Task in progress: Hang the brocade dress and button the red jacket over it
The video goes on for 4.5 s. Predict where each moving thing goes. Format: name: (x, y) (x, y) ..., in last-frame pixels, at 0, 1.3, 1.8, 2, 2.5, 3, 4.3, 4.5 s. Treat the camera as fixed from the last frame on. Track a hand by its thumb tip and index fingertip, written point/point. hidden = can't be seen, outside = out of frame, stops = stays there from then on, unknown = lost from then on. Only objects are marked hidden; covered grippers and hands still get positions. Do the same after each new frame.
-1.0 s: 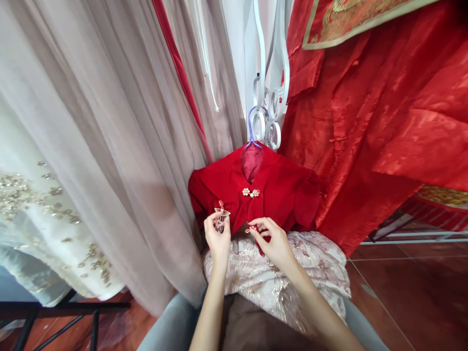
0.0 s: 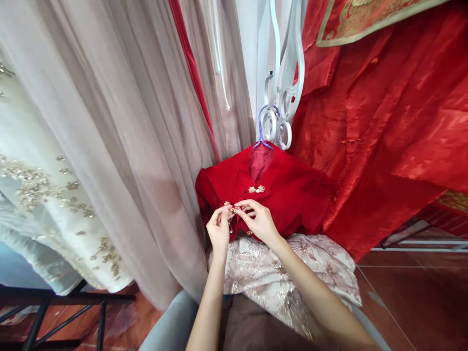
left hand: (228, 208)/(229, 208) (236, 234)/(233, 232) (237, 232)/(235, 231) (237, 231)/(236, 229) (243, 234)/(243, 231) (245, 236)/(242, 231) (243, 230)/(238, 228) (209, 226)/(206, 225)
right hand: (238, 211)/(235, 207) (251, 237)/(251, 232) (248, 241)/(239, 234) (245, 236)/(238, 221) (247, 235)/(240, 223) (248, 232)/(239, 225) (248, 233)/(243, 230) (278, 215)/(273, 213)

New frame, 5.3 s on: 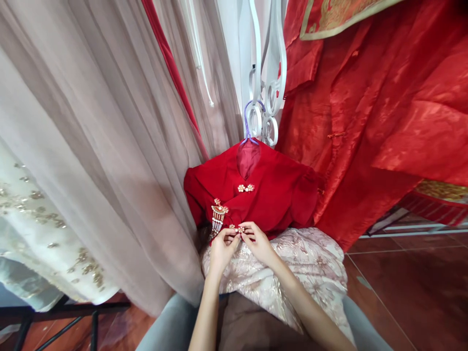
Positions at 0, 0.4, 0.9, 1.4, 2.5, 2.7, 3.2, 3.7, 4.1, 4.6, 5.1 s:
left hand: (238, 234)/(237, 233) (237, 233)/(237, 231) (234, 231)/(231, 231) (221, 206)/(222, 205) (237, 194)/(233, 189) (251, 192)/(249, 188) (252, 189)/(246, 188) (244, 186)/(239, 180) (241, 187)/(239, 182) (247, 187)/(241, 184) (225, 186)/(219, 165)
right hand: (243, 233)/(239, 227) (242, 233)/(239, 228) (238, 235)/(239, 234) (240, 241)/(241, 239) (249, 248)/(251, 244) (247, 248)/(250, 245) (246, 244)/(250, 243) (256, 237)/(257, 234) (261, 222)/(260, 222) (257, 217)/(256, 218) (239, 184)/(263, 175)

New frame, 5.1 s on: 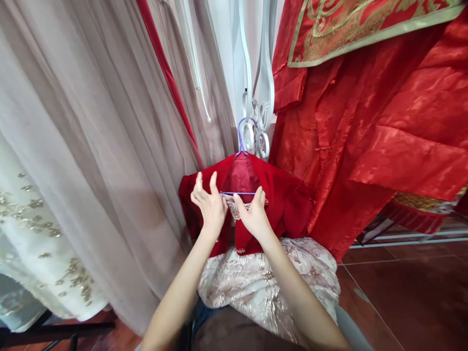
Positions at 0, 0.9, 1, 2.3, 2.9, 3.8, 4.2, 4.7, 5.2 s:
red velvet jacket: (245, 204) (235, 202) (234, 202) (232, 217) stops
pale pink brocade dress: (265, 279) (258, 259) (259, 260) stops
right hand: (233, 195)/(256, 186) (277, 181)/(283, 188) (281, 182)/(283, 188) (303, 178)/(302, 176) (319, 192)/(318, 192) (319, 183)/(318, 183) (317, 181)/(318, 181) (319, 182)/(320, 183) (321, 184)/(321, 184)

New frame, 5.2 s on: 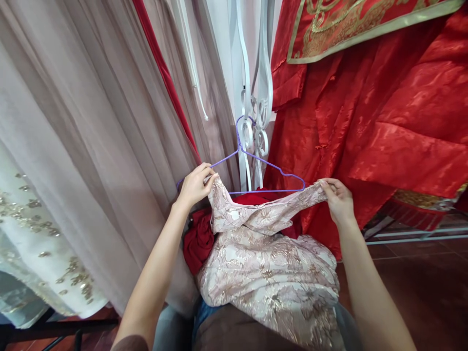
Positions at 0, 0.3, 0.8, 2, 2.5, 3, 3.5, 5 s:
red velvet jacket: (232, 215) (232, 215) (232, 215) (232, 215) (232, 215) (232, 216) (233, 214) (249, 184)
pale pink brocade dress: (262, 258) (262, 257) (262, 254) (244, 248) (254, 253) (261, 266) stops
left hand: (217, 176)/(216, 179) (220, 178)/(219, 181) (189, 184)/(191, 184) (193, 178)/(195, 176) (198, 200)/(201, 201) (201, 219)/(197, 222) (205, 216)/(204, 219) (193, 177)/(187, 179)
right hand: (321, 182)/(320, 182) (304, 171)/(305, 172) (283, 172)/(281, 174) (280, 172)/(278, 174) (288, 189)/(285, 192) (277, 226)/(275, 220) (276, 218)/(278, 204) (303, 163)/(302, 160)

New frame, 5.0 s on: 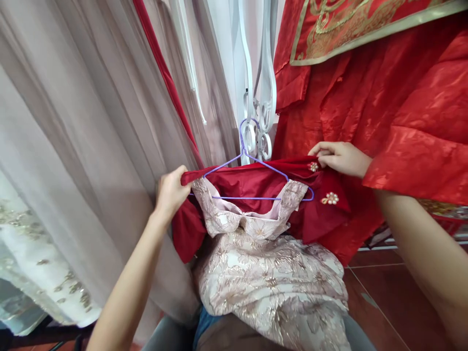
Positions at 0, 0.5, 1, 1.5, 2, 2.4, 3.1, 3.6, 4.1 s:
red velvet jacket: (252, 190) (248, 197) (250, 191) (250, 189) (250, 190) (250, 200) (248, 206) stops
left hand: (195, 181)/(189, 183) (212, 194)/(205, 194) (202, 162)/(193, 164) (211, 169)/(204, 171) (203, 161)/(200, 162) (219, 198)/(215, 192) (243, 203)/(240, 193) (242, 208)/(238, 205) (247, 208)/(246, 206)
right hand: (309, 167)/(308, 163) (267, 198)/(281, 178) (289, 157)/(291, 161) (284, 163)/(292, 164) (283, 141)/(292, 152) (264, 197)/(265, 197) (249, 210)/(252, 203) (252, 207)/(245, 206) (253, 204)/(244, 201)

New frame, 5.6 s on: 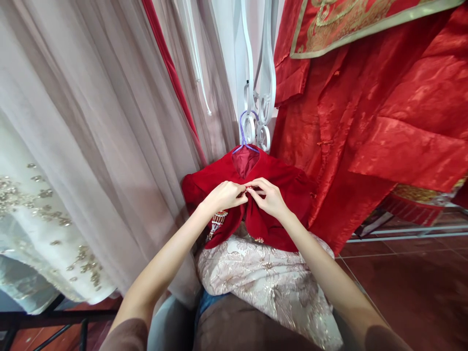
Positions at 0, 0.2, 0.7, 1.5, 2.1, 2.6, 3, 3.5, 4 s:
left hand: (243, 195)/(240, 200) (244, 195)/(241, 199) (240, 200)/(250, 202) (230, 222)/(232, 221) (220, 211)/(218, 211) (223, 213)/(219, 209) (222, 213)/(222, 208) (216, 219)/(212, 221) (221, 229)/(220, 226)
right hand: (250, 191)/(244, 188) (251, 190)/(245, 187) (262, 214)/(260, 217) (240, 229)/(244, 222) (235, 217)/(226, 215) (227, 212)/(218, 209) (225, 210)/(220, 206) (233, 216)/(228, 213) (244, 236)/(242, 232)

